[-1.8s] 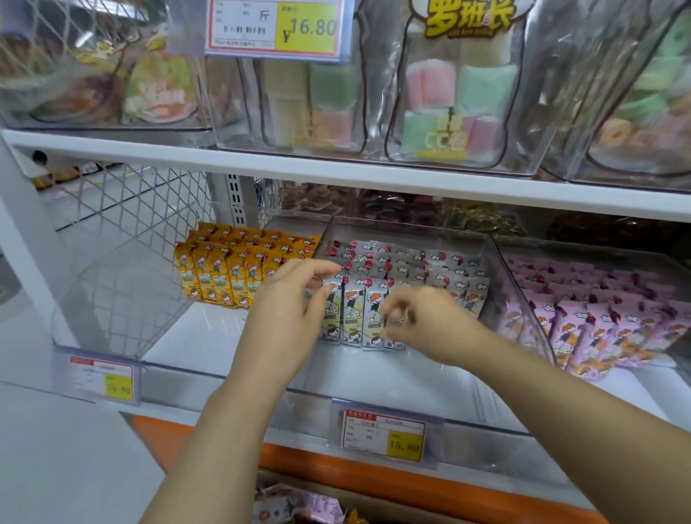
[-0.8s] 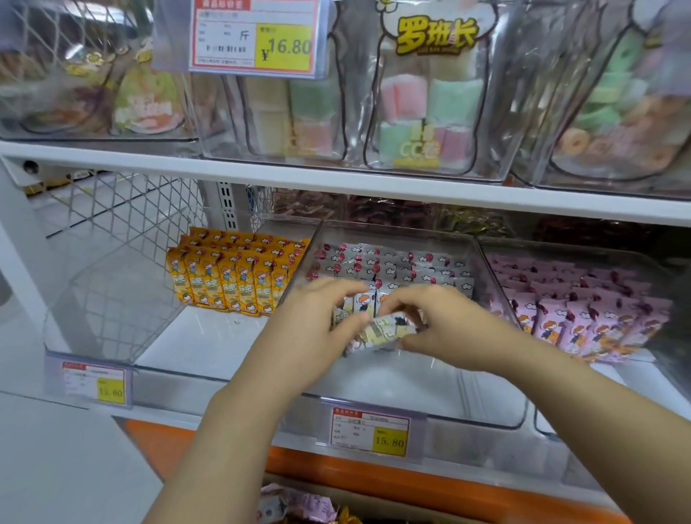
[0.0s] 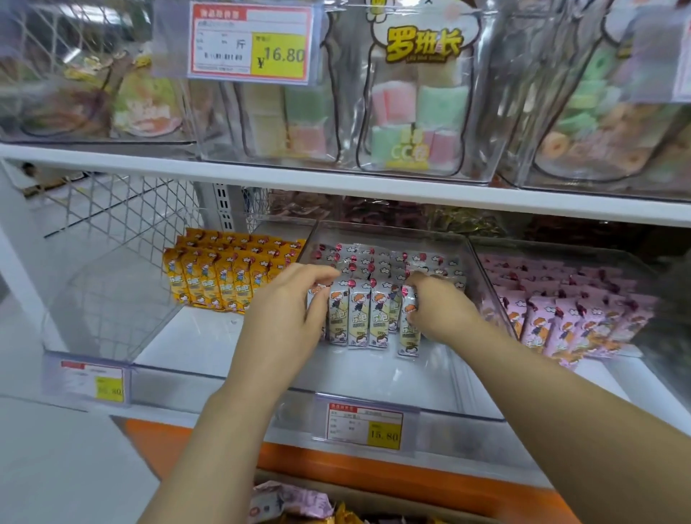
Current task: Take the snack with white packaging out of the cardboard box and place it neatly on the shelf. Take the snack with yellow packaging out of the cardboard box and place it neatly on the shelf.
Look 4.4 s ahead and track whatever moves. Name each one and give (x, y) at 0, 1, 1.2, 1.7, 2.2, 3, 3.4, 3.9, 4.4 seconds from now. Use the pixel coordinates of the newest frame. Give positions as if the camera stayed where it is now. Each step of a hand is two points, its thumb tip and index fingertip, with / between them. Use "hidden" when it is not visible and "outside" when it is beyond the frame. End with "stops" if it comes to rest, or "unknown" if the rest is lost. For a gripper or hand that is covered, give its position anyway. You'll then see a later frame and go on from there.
left hand: (325, 285)/(339, 266) (283, 436)/(304, 431) (254, 510)/(268, 493) outside/(273, 503) outside/(309, 522) outside outside/(328, 517) outside outside/(358, 508)
right hand: (420, 311)/(409, 283) (378, 498)/(359, 477) outside/(341, 523) outside/(334, 505) outside outside/(368, 495) outside/(342, 507) outside outside

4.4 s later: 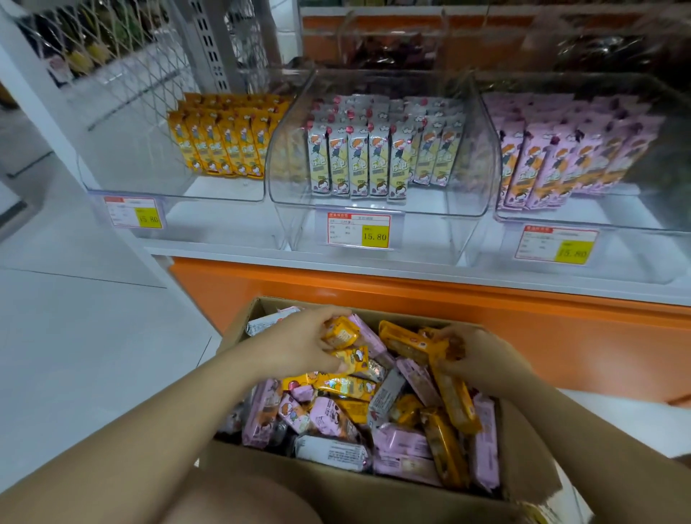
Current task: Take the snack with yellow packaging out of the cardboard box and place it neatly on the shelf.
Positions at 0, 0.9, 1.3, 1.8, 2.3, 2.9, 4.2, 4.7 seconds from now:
yellow snack pack: (324, 371) (343, 352) (310, 360) outside (125, 147) (67, 125) (53, 61) outside
yellow snack pack: (340, 333) (352, 314) (313, 296) outside (111, 114) (67, 97) outside outside
yellow snack pack: (404, 340) (397, 338) (364, 287) (176, 34) (206, 150) (199, 201) stops
yellow snack pack: (453, 387) (448, 400) (445, 400) (241, 186) (261, 203) (257, 207) stops
yellow snack pack: hidden hidden (420, 396) (241, 207) (233, 199) (228, 227) stops
left hand: (350, 365)/(358, 303) (361, 348)/(365, 292) (336, 319)/(334, 251) (131, 87)/outside (174, 150)/(152, 115) (161, 137)/(149, 107) (108, 117)/(55, 64) (116, 124)/(81, 82)
right hand: (433, 365)/(429, 336) (407, 362)/(408, 333) (374, 340)/(374, 288) (181, 124)/(198, 68) (212, 181)/(220, 157) (159, 145)/(155, 91) (168, 118)/(170, 84) (120, 122)/(118, 98)

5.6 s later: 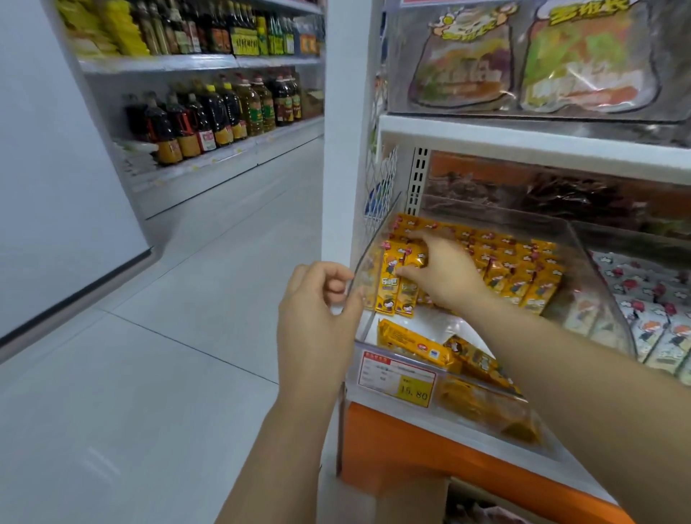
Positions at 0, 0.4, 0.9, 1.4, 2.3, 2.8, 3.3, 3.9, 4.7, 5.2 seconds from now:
yellow snack pack: (415, 345) (409, 341) (444, 298) (426, 295) (466, 243) (437, 291) (429, 289) (422, 276) stops
yellow snack pack: (482, 364) (482, 364) (482, 364) (485, 367) (492, 270) (459, 306) (454, 293) (510, 282) stops
yellow snack pack: (489, 411) (489, 411) (489, 411) (489, 411) (489, 411) (489, 411) (489, 411) (489, 411) (513, 325) (516, 273)
left hand: (361, 284)/(359, 278) (362, 281)/(370, 273) (434, 257)/(412, 239) (424, 272)/(406, 236) (440, 264)/(439, 244) (421, 262)/(426, 243) (418, 274)/(421, 253) (456, 314)/(460, 301) (496, 297)/(496, 305) (463, 256)/(470, 264)
right hand: (395, 266)/(407, 230) (395, 344)/(401, 328) (426, 316)/(433, 281) (483, 380)/(504, 368) (494, 246)/(488, 238) (447, 284)/(453, 263) (450, 276)/(456, 247) (526, 301)/(513, 283) (544, 311)/(529, 298) (536, 275)/(534, 237)

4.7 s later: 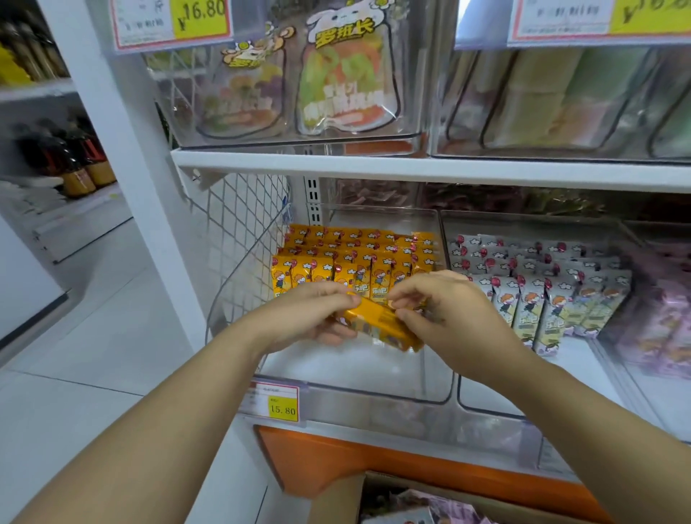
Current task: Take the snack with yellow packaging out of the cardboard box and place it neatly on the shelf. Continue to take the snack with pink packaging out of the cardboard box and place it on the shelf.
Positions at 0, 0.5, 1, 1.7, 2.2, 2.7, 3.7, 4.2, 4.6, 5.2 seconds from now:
yellow snack pack: (342, 276) (342, 276) (330, 297) (339, 299) stops
yellow snack pack: (380, 322) (374, 273) (361, 302) stops
left hand: (363, 298)/(366, 305) (326, 265)/(336, 271) (329, 289)/(341, 263) (351, 304)/(367, 294) outside/(444, 504) outside/(409, 511) outside outside outside outside
right hand: (393, 307)/(380, 297) (380, 275)/(376, 239) (362, 291)/(362, 267) (378, 304)/(370, 284) outside outside outside outside outside outside

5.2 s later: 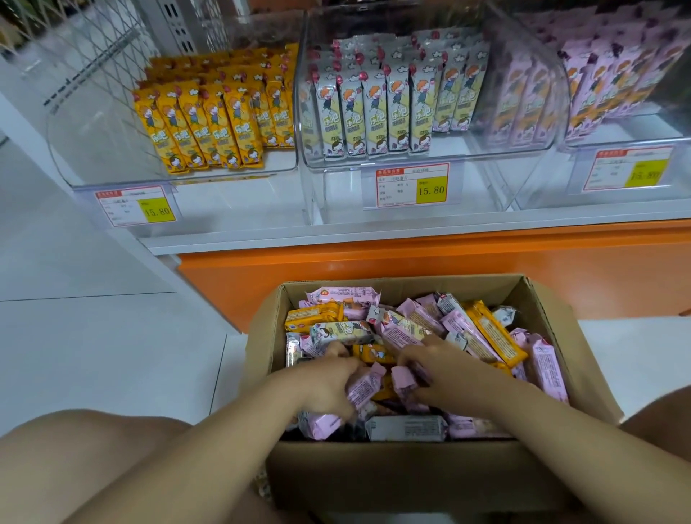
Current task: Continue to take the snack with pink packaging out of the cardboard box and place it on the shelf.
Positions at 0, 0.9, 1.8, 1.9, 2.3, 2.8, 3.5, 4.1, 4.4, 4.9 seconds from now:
pink snack pack: (405, 384) (418, 370) hidden hidden hidden outside outside outside outside outside
pink snack pack: hidden hidden (487, 93) (563, 19) outside hidden hidden hidden (646, 148) (646, 148)
pink snack pack: (348, 402) (376, 397) (423, 201) (483, 130) outside (643, 134) (596, 151) stops
left hand: (358, 417)/(360, 366) (389, 401)/(386, 350) (458, 209)/(463, 87) (514, 153)/(537, 5) outside (664, 130)/(670, 91) outside outside outside/(675, 34) outside
right hand: (404, 385)/(390, 360) (409, 369)/(409, 346) (490, 175)/(520, 124) (553, 113)/(605, 41) outside (668, 121)/(686, 116) outside outside outside outside

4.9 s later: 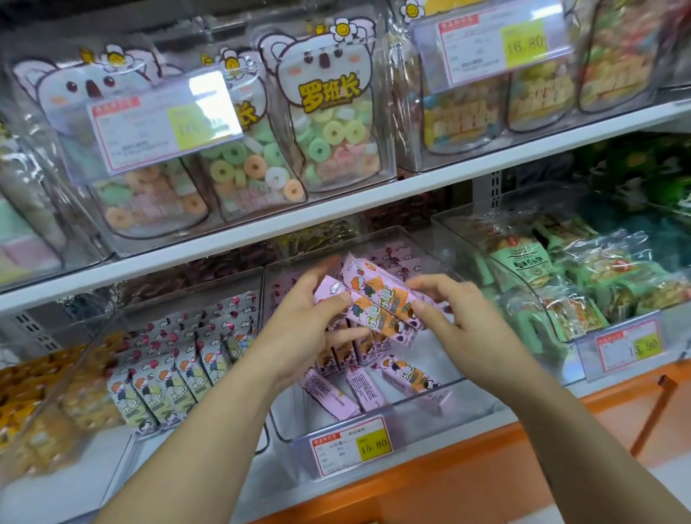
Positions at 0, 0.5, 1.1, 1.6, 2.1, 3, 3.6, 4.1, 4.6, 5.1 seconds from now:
pink snack pack: (362, 311) (401, 299) (406, 308) (406, 311) (402, 311) (402, 311) (402, 311) (399, 316) (385, 316) (384, 318)
pink snack pack: (383, 290) (422, 290) (424, 299) (421, 308) stops
pink snack pack: (407, 375) (407, 375) (407, 375) (407, 375) (413, 376) (385, 268) (409, 265) (408, 260) (401, 273) (400, 260)
left hand: (349, 293)/(350, 259) (419, 284)/(410, 257) (416, 289)/(407, 260) (416, 289)/(397, 264) (397, 365)/(416, 346) (389, 289)/(388, 232) (389, 284)/(397, 243) (396, 296)/(387, 271) (377, 295)/(377, 266) (374, 299)/(378, 270)
right hand: (411, 300)/(398, 284) (442, 302)/(436, 280) (439, 306)/(432, 289) (437, 307)/(429, 294) (438, 310)/(430, 294) (384, 292)/(376, 228) (398, 276)/(405, 245) (399, 267)/(399, 222) (396, 276)/(397, 236) (400, 262)/(399, 225)

